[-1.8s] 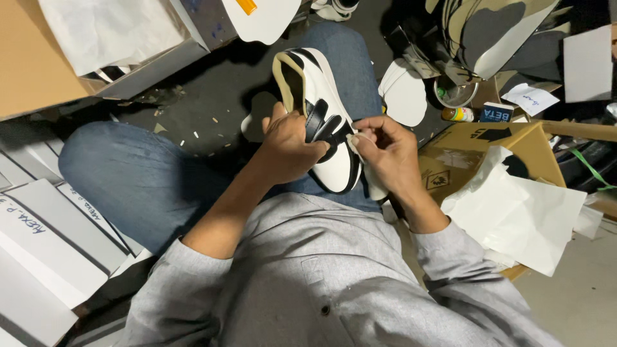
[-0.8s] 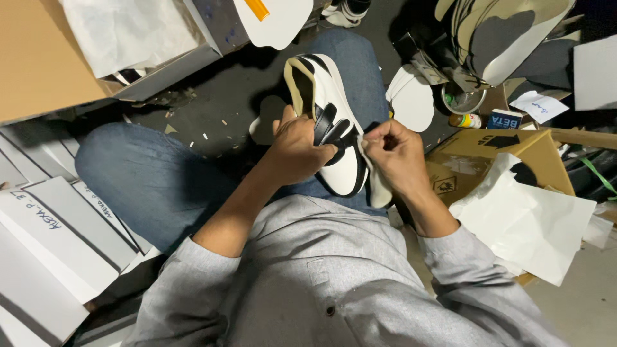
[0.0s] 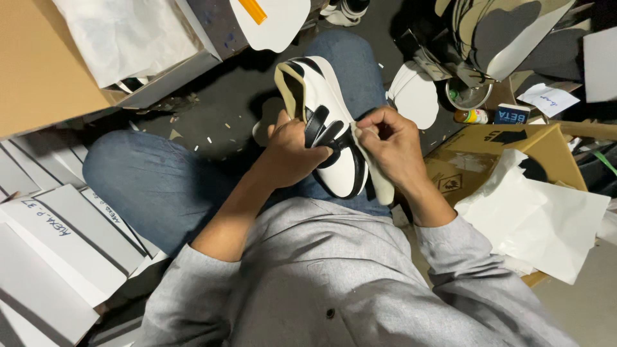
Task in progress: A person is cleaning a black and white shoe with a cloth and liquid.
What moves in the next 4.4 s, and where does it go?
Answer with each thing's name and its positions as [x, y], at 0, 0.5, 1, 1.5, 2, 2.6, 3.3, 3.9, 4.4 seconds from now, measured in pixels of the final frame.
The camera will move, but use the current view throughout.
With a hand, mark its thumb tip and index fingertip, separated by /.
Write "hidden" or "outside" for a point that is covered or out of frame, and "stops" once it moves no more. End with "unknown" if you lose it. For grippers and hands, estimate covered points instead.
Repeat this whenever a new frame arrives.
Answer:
small beige cleaning cloth: [377, 173] [376, 177] [373, 187] [367, 191] [370, 174] [363, 180] [356, 160] [357, 131] [361, 154]
left hand: [331, 158]/[318, 156] [332, 159]/[320, 156] [326, 161]/[314, 156] [328, 157]/[312, 152] [333, 159]/[321, 151] [328, 161]/[311, 151] [338, 149]/[324, 134] [336, 152]/[325, 143] [333, 156]/[320, 135]
right hand: [358, 137]/[361, 130] [362, 145]/[362, 139] [362, 169]/[364, 165] [362, 177]/[360, 176] [358, 138]/[358, 136] [358, 145]/[358, 144] [353, 111]/[355, 115] [361, 81]/[359, 81] [359, 119]/[359, 118]

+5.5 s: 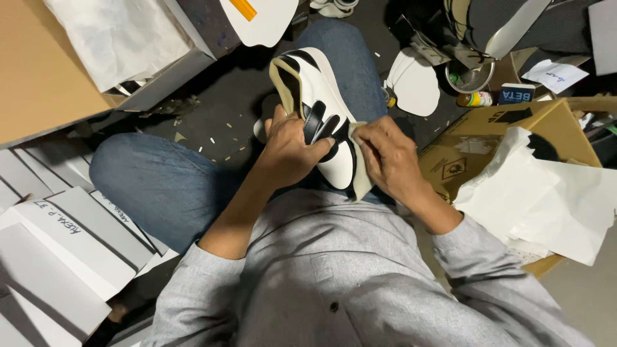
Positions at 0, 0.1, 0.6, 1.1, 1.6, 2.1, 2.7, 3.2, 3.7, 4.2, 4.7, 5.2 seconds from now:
small beige cleaning cloth: [360, 167] [358, 163] [366, 174] [377, 168] [369, 164] [365, 161] [365, 158] [368, 160] [349, 169] [344, 189] [359, 162] [348, 165]
left hand: [334, 149]/[315, 153] [334, 149]/[315, 151] [336, 149]/[317, 153] [332, 148]/[313, 152] [334, 148]/[316, 153] [335, 147]/[318, 150] [336, 145]/[317, 151] [334, 146]/[316, 151] [339, 142]/[325, 145] [339, 141]/[326, 143] [305, 134]/[306, 124] [295, 146]/[310, 126]
right hand: [361, 141]/[353, 141] [358, 136]/[352, 137] [365, 157]/[359, 155] [386, 146]/[379, 146] [363, 151]/[360, 140] [364, 141]/[364, 134] [360, 134]/[363, 128] [358, 140]/[360, 133] [346, 172]/[340, 170] [337, 184]/[331, 181] [368, 135]/[365, 133] [353, 139]/[348, 138]

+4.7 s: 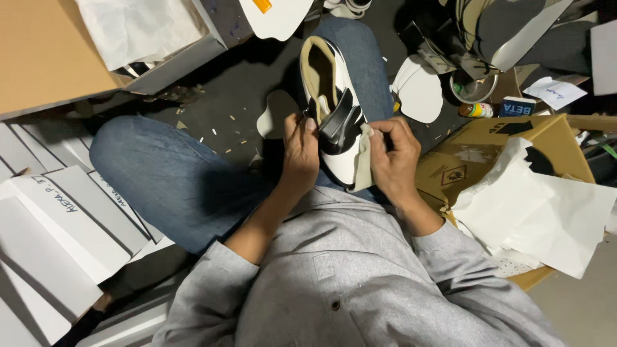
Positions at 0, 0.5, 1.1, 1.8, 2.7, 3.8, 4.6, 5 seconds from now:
black and white velcro sneaker: [335, 112] [321, 113] [330, 102] [328, 107] [339, 103] [336, 77] [314, 91] [315, 88]
small beige cleaning cloth: [363, 160] [353, 162] [336, 171] [354, 162] [362, 152] [349, 144] [382, 145] [352, 146]
left hand: [311, 128]/[312, 119] [302, 138]/[318, 121] [301, 128]/[300, 105] [299, 125]/[312, 102] [318, 122]/[338, 126] [303, 98]/[316, 72] [296, 112]/[330, 107] [298, 118]/[329, 114]
right hand: [374, 133]/[372, 131] [359, 136]/[354, 135] [342, 152]/[339, 147] [360, 139]/[360, 138] [372, 154]/[368, 133] [351, 153]/[345, 151] [391, 122]/[387, 116] [357, 144]/[349, 138]

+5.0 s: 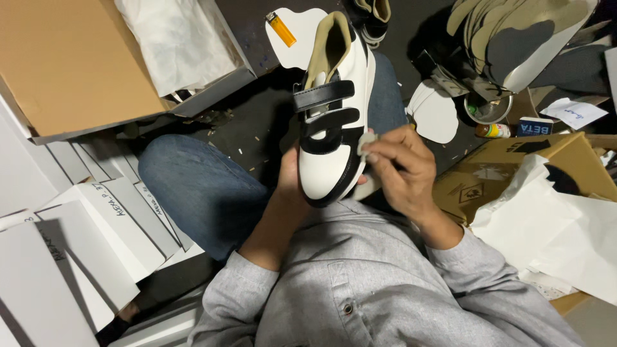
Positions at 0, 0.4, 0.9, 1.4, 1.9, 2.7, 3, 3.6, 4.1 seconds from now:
black and white velcro sneaker: [334, 108] [337, 118] [334, 121] [332, 119] [332, 119] [329, 148] [329, 149] [362, 170] [365, 175]
small beige cleaning cloth: [366, 159] [371, 166] [360, 168] [361, 167] [364, 180] [383, 159] [378, 148] [393, 162] [388, 161]
left hand: [319, 133]/[346, 129] [331, 127]/[351, 123] [295, 143]/[306, 138] [297, 164]/[305, 157] [298, 177]/[304, 168] [324, 184]/[328, 170] [329, 186]/[333, 170] [318, 157]/[334, 131] [370, 183]/[379, 163]
right hand: [371, 157]/[364, 151] [372, 152]/[365, 148] [366, 177]/[357, 177] [362, 171]/[354, 172] [362, 172]/[355, 173] [383, 146]/[377, 146] [377, 144]/[372, 143] [391, 148]/[387, 145] [382, 148]/[380, 145]

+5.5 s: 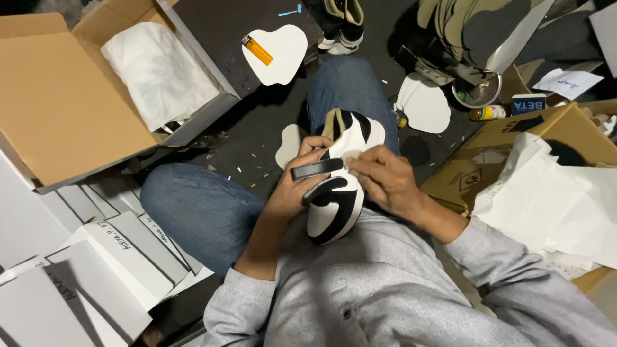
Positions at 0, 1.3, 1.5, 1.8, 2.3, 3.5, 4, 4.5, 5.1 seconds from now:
small beige cleaning cloth: [352, 160] [366, 166] [354, 167] [355, 161] [333, 156] [349, 152] [348, 175] [360, 163] [369, 164]
left hand: [332, 177]/[342, 163] [332, 175]/[344, 172] [327, 173]/[340, 169] [330, 173]/[343, 168] [339, 179]/[345, 180] [322, 178]/[328, 173] [299, 133]/[316, 127] [334, 144]/[339, 139] [345, 154]/[356, 129]
right hand: [358, 175]/[350, 172] [359, 154]/[352, 153] [362, 180]/[353, 176] [366, 175]/[359, 169] [336, 166]/[329, 169] [335, 118]/[336, 118] [348, 185]/[341, 182] [346, 129]/[344, 127] [371, 145]/[365, 141]

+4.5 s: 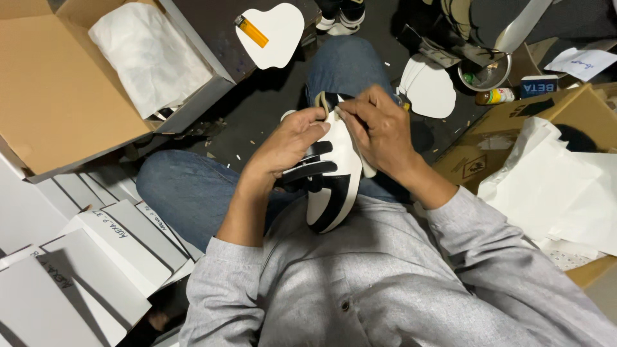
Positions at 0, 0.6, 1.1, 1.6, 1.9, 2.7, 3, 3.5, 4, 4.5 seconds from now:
black and white velcro sneaker: [337, 159] [342, 157] [330, 107] [324, 120] [325, 124] [321, 126] [318, 132] [317, 141] [318, 157] [314, 121]
small beige cleaning cloth: [359, 149] [369, 150] [359, 149] [361, 149] [354, 156] [334, 143] [358, 149] [363, 153] [360, 162] [352, 158]
left hand: [332, 129]/[338, 125] [343, 140]/[355, 114] [343, 143]/[341, 132] [353, 148]/[350, 147] [352, 148]/[348, 152] [341, 153]/[337, 164] [345, 161]/[337, 177] [343, 176]/[342, 185] [360, 190]/[346, 213] [339, 181]/[329, 175]
right hand: [345, 113]/[342, 112] [370, 131]/[364, 126] [365, 122]/[362, 118] [362, 120]/[359, 120] [357, 129]/[355, 129] [339, 149]/[336, 147] [362, 118]/[362, 120] [365, 136]/[365, 137] [360, 164]/[356, 163] [354, 166]/[349, 166]

